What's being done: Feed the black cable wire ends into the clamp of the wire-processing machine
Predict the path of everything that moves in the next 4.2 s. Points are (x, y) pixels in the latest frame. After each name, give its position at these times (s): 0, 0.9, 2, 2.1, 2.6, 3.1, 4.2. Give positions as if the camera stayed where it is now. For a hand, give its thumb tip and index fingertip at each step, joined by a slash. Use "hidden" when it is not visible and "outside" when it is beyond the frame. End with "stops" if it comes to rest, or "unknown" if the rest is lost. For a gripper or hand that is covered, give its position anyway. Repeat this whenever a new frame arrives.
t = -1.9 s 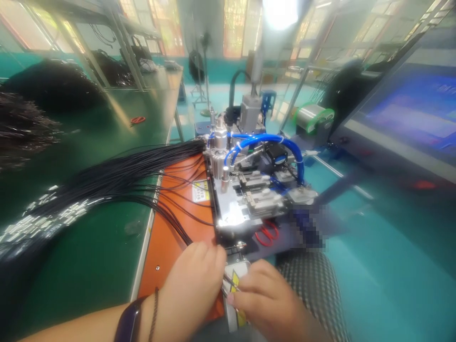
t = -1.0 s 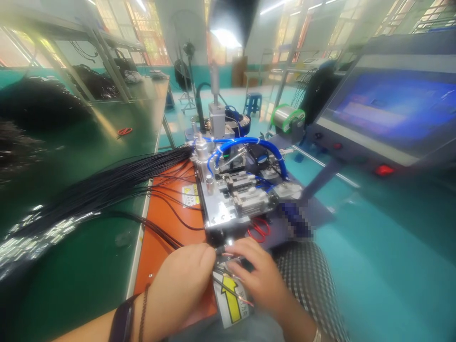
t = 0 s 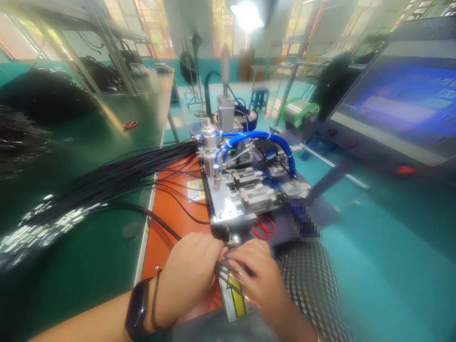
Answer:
left hand: (220, 251)/(219, 256) (220, 252)/(221, 257) (223, 252)/(237, 240) (224, 251)/(237, 239) (222, 253)/(236, 242) (224, 253)/(237, 241) (207, 276)/(218, 247)
right hand: (231, 259)/(227, 262) (233, 247)/(228, 248) (242, 239)/(241, 247) (243, 238)/(242, 245) (242, 240)/(244, 245) (240, 233)/(239, 240) (239, 278)/(222, 282)

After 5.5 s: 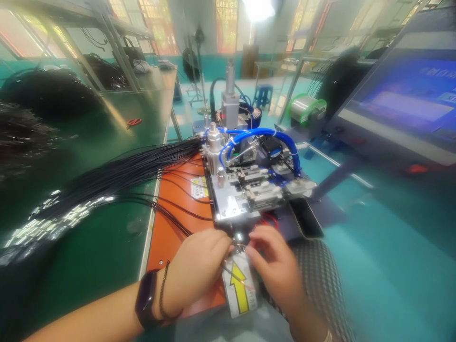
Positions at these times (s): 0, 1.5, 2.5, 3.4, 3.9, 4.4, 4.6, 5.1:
left hand: (228, 249)/(231, 249) (220, 250)/(219, 264) (219, 250)/(235, 247) (230, 246)/(242, 239) (227, 247)/(240, 238) (224, 251)/(239, 238) (224, 250)/(240, 238) (227, 250)/(236, 241)
right hand: (249, 247)/(248, 240) (235, 247)/(230, 254) (241, 237)/(240, 246) (246, 237)/(246, 243) (245, 230)/(244, 237) (246, 231)/(244, 238) (245, 231)/(245, 237) (245, 234)/(234, 230)

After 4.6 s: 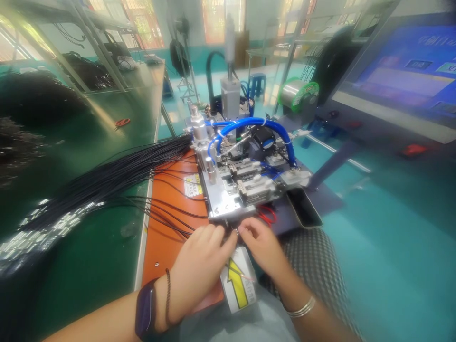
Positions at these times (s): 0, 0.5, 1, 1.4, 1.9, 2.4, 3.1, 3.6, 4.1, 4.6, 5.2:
small bunch of black cables: (162, 215) (161, 216) (162, 218) (162, 222) (159, 222) (160, 220) (157, 224) (157, 224) (160, 222) (162, 220) (163, 219)
left hand: (220, 248)/(236, 234) (223, 248)/(232, 237) (217, 252)/(224, 251) (202, 266)/(217, 238) (208, 275)/(215, 250) (215, 252)/(229, 238) (221, 245)/(222, 249) (219, 246)/(216, 256) (212, 248)/(233, 241) (225, 245)/(236, 237) (226, 247)/(235, 236)
right hand: (240, 227)/(241, 233) (241, 230)/(229, 227) (238, 227)/(240, 235) (245, 232)/(243, 226) (238, 261)/(228, 261) (244, 244)/(240, 246) (243, 242)/(239, 243) (242, 245)/(236, 252) (242, 239)/(234, 239) (242, 233)/(240, 240) (240, 230)/(238, 229)

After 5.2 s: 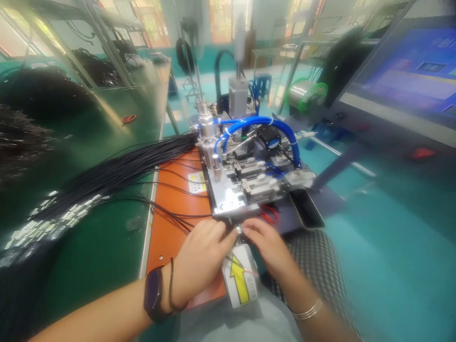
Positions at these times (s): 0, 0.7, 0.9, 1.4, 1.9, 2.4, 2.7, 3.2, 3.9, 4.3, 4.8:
small bunch of black cables: (168, 214) (169, 214) (169, 214) (169, 213) (169, 214) (169, 215) (170, 217) (167, 217) (169, 215) (162, 227) (158, 237)
left hand: (229, 243)/(238, 234) (226, 244)/(239, 232) (225, 244)/(239, 232) (225, 244)/(239, 232) (224, 244)/(241, 232) (226, 244)/(232, 239) (216, 251)/(221, 253) (208, 256)/(216, 253) (231, 253)/(239, 252) (228, 242)/(230, 247) (227, 244)/(228, 250)
right hand: (243, 228)/(241, 227) (244, 224)/(242, 229) (244, 229)/(244, 232) (247, 229)/(245, 233) (242, 224)/(244, 233) (242, 224)/(242, 228) (241, 224)/(243, 232) (247, 284)/(234, 297) (246, 246)/(245, 243) (252, 244)/(246, 238) (246, 239)/(242, 246)

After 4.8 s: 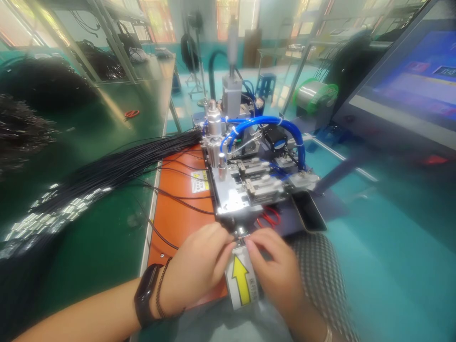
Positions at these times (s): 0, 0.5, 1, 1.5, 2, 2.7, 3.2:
small bunch of black cables: (160, 235) (160, 237) (166, 232) (171, 218) (171, 221) (171, 225) (171, 225)
left hand: (230, 244)/(231, 250) (229, 244)/(230, 250) (229, 247)/(232, 253) (229, 242)/(243, 234) (225, 242)/(238, 234) (225, 248)/(243, 231) (229, 245)/(239, 235)
right hand: (250, 240)/(245, 247) (248, 241)/(244, 243) (245, 242)/(238, 245) (248, 233)/(245, 237) (248, 230)/(249, 236) (245, 226)/(246, 232) (245, 225)/(238, 221)

